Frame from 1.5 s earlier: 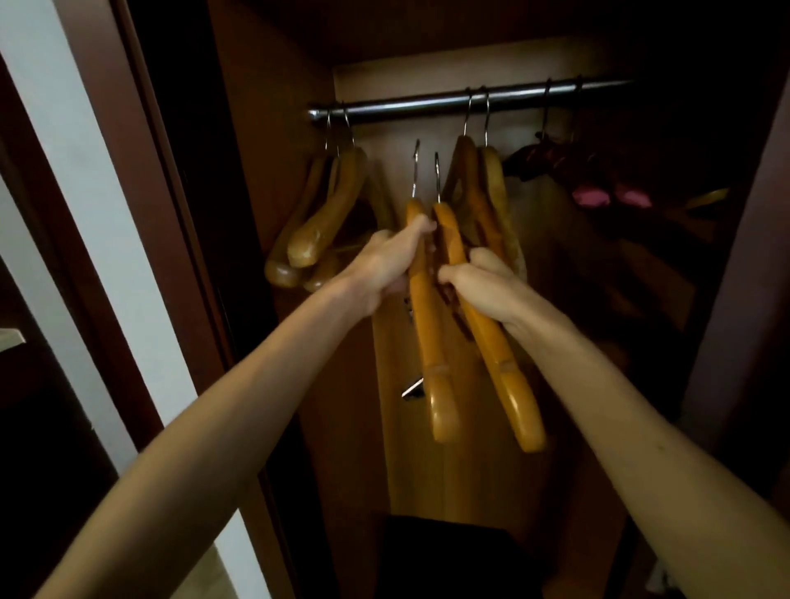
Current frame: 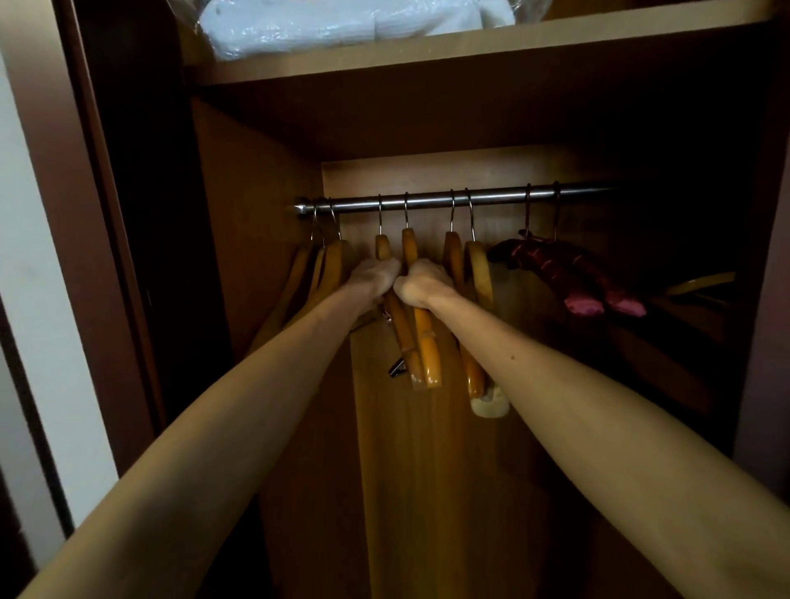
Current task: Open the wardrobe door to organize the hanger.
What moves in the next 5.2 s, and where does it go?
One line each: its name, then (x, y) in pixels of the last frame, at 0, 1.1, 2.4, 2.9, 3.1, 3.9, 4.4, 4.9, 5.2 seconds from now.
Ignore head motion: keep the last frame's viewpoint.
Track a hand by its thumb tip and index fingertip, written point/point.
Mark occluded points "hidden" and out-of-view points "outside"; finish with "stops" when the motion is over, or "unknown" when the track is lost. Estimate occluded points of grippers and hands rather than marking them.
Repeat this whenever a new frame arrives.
wooden hanger with metal clips: (396, 311) (390, 332) (390, 332) (390, 332) (390, 332) hidden hidden hidden hidden
light wooden hanger: (422, 315) (407, 331) (407, 331) (407, 331) hidden hidden hidden hidden hidden
dark red sliding wardrobe door: (769, 346) (744, 495) (677, 507) (597, 508) (572, 513) (474, 535) (477, 532) (473, 529) (468, 533)
left hand: (396, 262)/(400, 279) outside outside outside outside outside outside outside outside
right hand: (396, 278)/(400, 284) outside outside outside outside outside outside outside outside

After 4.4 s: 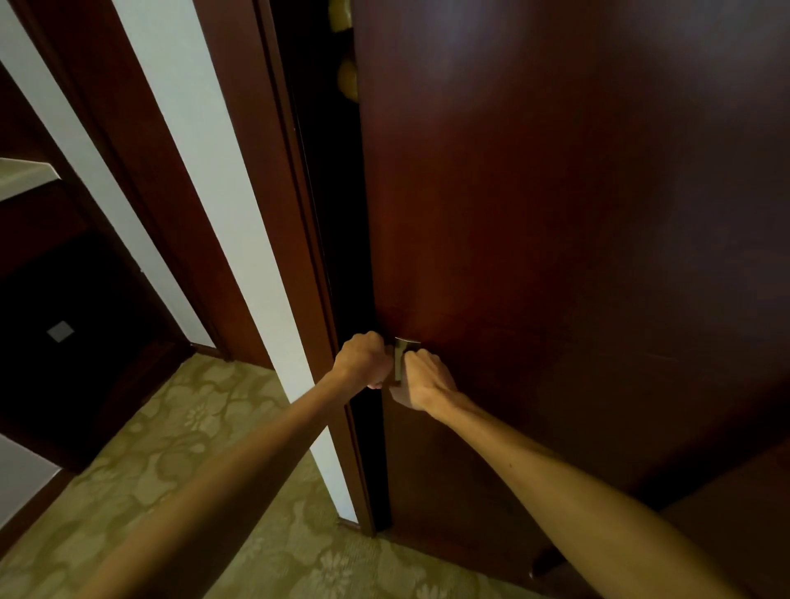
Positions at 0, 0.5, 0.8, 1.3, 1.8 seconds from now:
dark red sliding wardrobe door: (562, 272) (560, 268) (552, 272) (534, 275) (531, 280)
left hand: (381, 356)/(382, 372) (386, 340)/(378, 348) (383, 343)/(378, 356) (378, 347)/(369, 351) (380, 350)/(369, 354)
right hand: (396, 383)/(406, 374) (392, 382)/(407, 378) (395, 378)/(405, 375) (385, 381)/(392, 387) (375, 379)/(383, 379)

